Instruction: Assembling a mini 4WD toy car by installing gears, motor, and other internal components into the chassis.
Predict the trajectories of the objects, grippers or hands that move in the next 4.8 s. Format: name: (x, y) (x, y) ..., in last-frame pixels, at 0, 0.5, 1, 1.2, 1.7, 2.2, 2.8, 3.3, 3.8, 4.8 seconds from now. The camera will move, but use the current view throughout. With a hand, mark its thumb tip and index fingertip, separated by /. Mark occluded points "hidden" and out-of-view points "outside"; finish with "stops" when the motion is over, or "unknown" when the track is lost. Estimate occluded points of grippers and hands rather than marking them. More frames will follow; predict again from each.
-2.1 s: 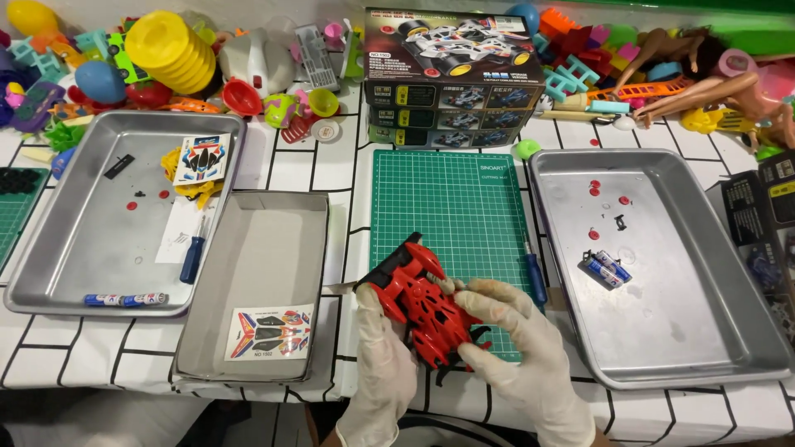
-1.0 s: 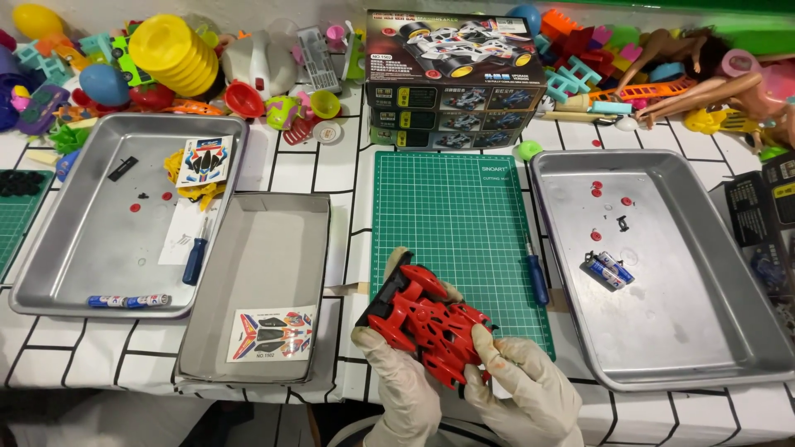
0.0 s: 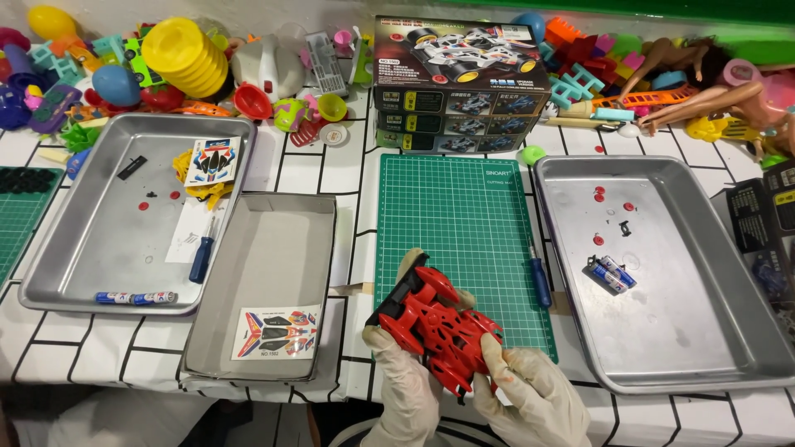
red car body shell: (443, 333) (436, 332) (412, 303) (440, 305) (507, 315) (514, 340) (496, 328) (487, 316) (446, 295) (533, 322)
black car chassis with motor: (435, 330) (428, 329) (415, 300) (440, 301) (499, 300) (507, 321) (482, 309) (464, 300) (420, 285) (472, 326)
small black body clip: (625, 228) (625, 228) (625, 228) (625, 228) (625, 228) (625, 228) (625, 228) (638, 212) (627, 264) hidden
left hand: (366, 341)/(418, 263) (385, 353)/(417, 263) (431, 290)/(427, 264) (479, 324)/(434, 265) (493, 349)/(461, 280) (502, 340)/(497, 294) (484, 334)/(475, 292) (481, 326)/(457, 289) (457, 311)/(423, 270) (462, 295)/(468, 282)
right hand: (492, 368)/(486, 339) (480, 365)/(479, 336) (476, 354)/(460, 307) (480, 342)/(471, 302) (495, 332)/(520, 293) (491, 351)/(517, 306) (563, 311)/(571, 244) (640, 224)/(631, 221) (627, 275)/(621, 269) (561, 279)/(570, 256)

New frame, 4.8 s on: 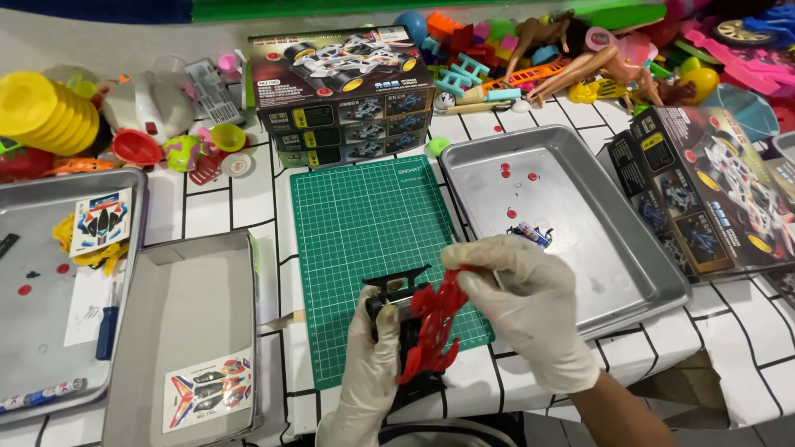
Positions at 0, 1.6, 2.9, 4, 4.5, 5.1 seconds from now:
red car body shell: (434, 325) (580, 261) stops
black car chassis with motor: (404, 333) (398, 336) (391, 330) (379, 315) (360, 304) (363, 302)
left hand: (383, 307)/(395, 289) (342, 306)/(385, 286) (374, 343)/(354, 318) (358, 333)/(335, 310) (310, 319)/(323, 359) (326, 318)/(314, 299)
right hand: (465, 271)/(466, 249) (536, 234)/(522, 226) (402, 331)/(397, 321) (384, 338)/(388, 275) (447, 316)/(444, 302) (412, 286)/(403, 273)

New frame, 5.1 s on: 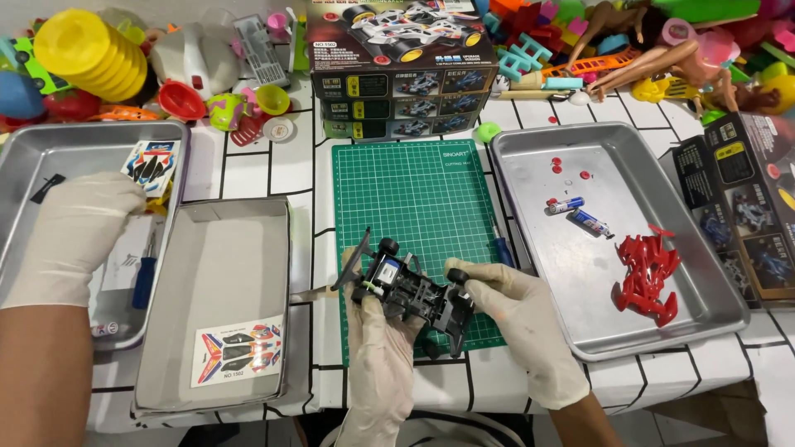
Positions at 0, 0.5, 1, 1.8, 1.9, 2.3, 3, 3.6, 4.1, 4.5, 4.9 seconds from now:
black car chassis with motor: (409, 293) (421, 301) (418, 302) (423, 315) (428, 319) (428, 322) (464, 310) (433, 287) (429, 335) (425, 346) (421, 356)
small black wheel: (456, 276) (468, 282) (464, 292) (459, 303) (458, 307) (463, 311) (449, 343) (430, 386) hidden hidden hidden
left hand: (370, 305)/(355, 282) (455, 324)/(369, 254) (449, 323)/(385, 255) (463, 332)/(353, 260) (466, 337)/(358, 262) (464, 344)/(367, 261) (379, 412)/(335, 305) (412, 277)/(408, 245) (383, 317)/(392, 290) (381, 322)/(415, 323) (384, 344)/(409, 336)
right hand: (465, 283)/(454, 268) (477, 284)/(478, 287) (474, 289)/(485, 300) (471, 304)/(487, 314) (468, 302)/(480, 315) (471, 301)/(482, 314) (497, 295)/(459, 264) (452, 271)/(450, 247) (443, 325)/(443, 305) (434, 336)/(444, 328) (437, 349)/(451, 330)

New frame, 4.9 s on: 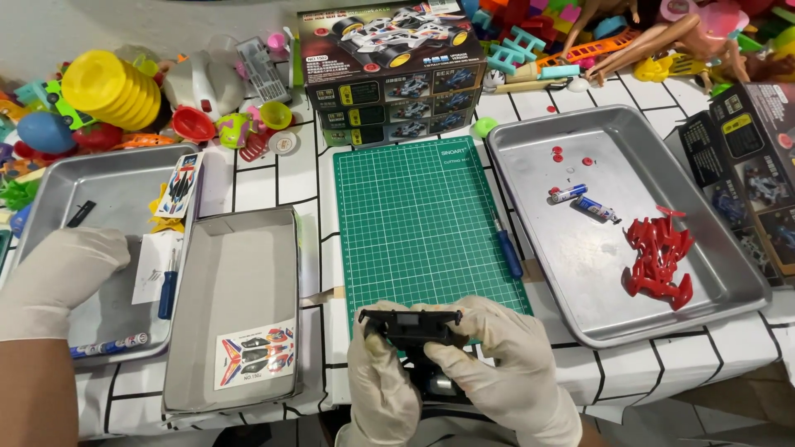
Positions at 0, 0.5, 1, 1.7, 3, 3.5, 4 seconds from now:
black car chassis with motor: (419, 348) (447, 355) (438, 348) (445, 359) (429, 358) (400, 333) (378, 329)
left hand: (384, 339)/(410, 330) (410, 363)/(396, 320) (397, 325)/(449, 342) (407, 341)/(434, 349) (395, 346)/(422, 346) (367, 319)/(374, 310) (341, 301)/(331, 296)
right hand: (429, 339)/(441, 320) (452, 326)/(477, 333) (445, 348)/(465, 344) (445, 361)/(437, 321) (446, 363)/(433, 327) (442, 316)/(432, 296) (455, 347)/(434, 325)

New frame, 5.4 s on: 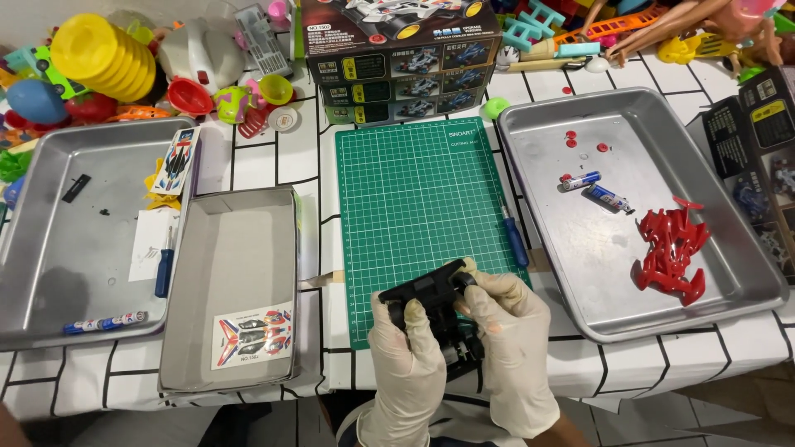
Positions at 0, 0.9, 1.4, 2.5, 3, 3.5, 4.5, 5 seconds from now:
black car chassis with motor: (435, 320) (451, 273) (429, 293) (426, 286) (426, 285) (420, 289) (423, 284) (425, 285)
left hand: (418, 315)/(374, 292) (411, 305)/(447, 265) (421, 289)/(427, 294) (407, 293)/(415, 274) (405, 295)/(411, 270) (424, 299)/(406, 261) (411, 290)/(405, 275) (410, 290)/(406, 282)
right hand: (470, 289)/(471, 288) (414, 309)/(453, 220) (436, 305)/(408, 237) (418, 311)/(396, 241) (421, 316)/(390, 242) (421, 272)/(398, 257) (420, 319)/(385, 247) (412, 323)/(386, 247)

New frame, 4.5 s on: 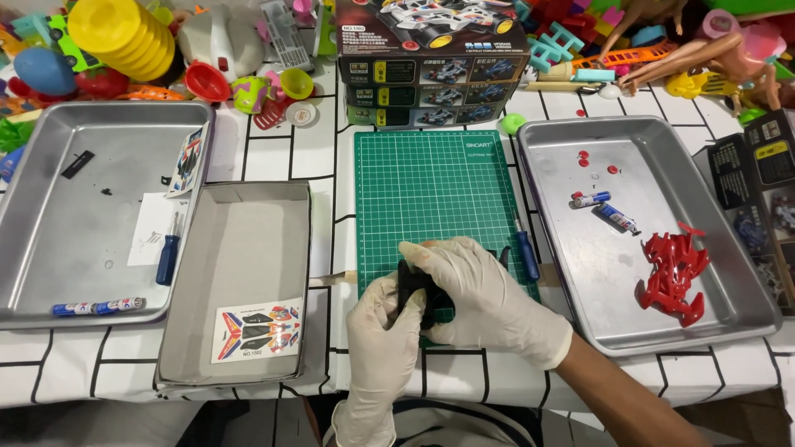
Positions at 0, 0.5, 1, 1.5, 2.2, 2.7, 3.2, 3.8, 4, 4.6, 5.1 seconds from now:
red car body shell: (672, 274) (672, 274) (672, 274) (672, 274) (668, 262) (670, 277) (692, 284) (687, 278) (690, 282) (772, 242) (468, 269)
black car chassis with motor: (436, 289) (438, 290) (447, 282) stops
small black body clip: (636, 232) (636, 232) (636, 232) hidden hidden hidden (638, 226) (627, 239) (624, 244) (614, 257) (614, 257)
blue and silver AA battery: (617, 217) (617, 217) (617, 217) (617, 217) (617, 217) (640, 240) (711, 254) stops
left hand: (422, 295)/(416, 280) (421, 295)/(417, 287) (418, 301)/(396, 268) (443, 330)/(397, 241) (432, 320)/(396, 231) (429, 313)/(396, 241) (425, 309)/(384, 230) (422, 307)/(385, 232) (420, 310)/(384, 232) (414, 332)/(379, 249) (427, 336)/(385, 259)
right hand: (428, 325)/(403, 250) (419, 328)/(404, 251) (415, 311)/(424, 233) (557, 264)/(563, 201) (660, 290)/(671, 254) (638, 239)/(615, 225) (657, 228)/(635, 213) (658, 212)/(650, 199) (671, 210)/(650, 191) (791, 230)/(794, 207) (493, 244)/(495, 222)

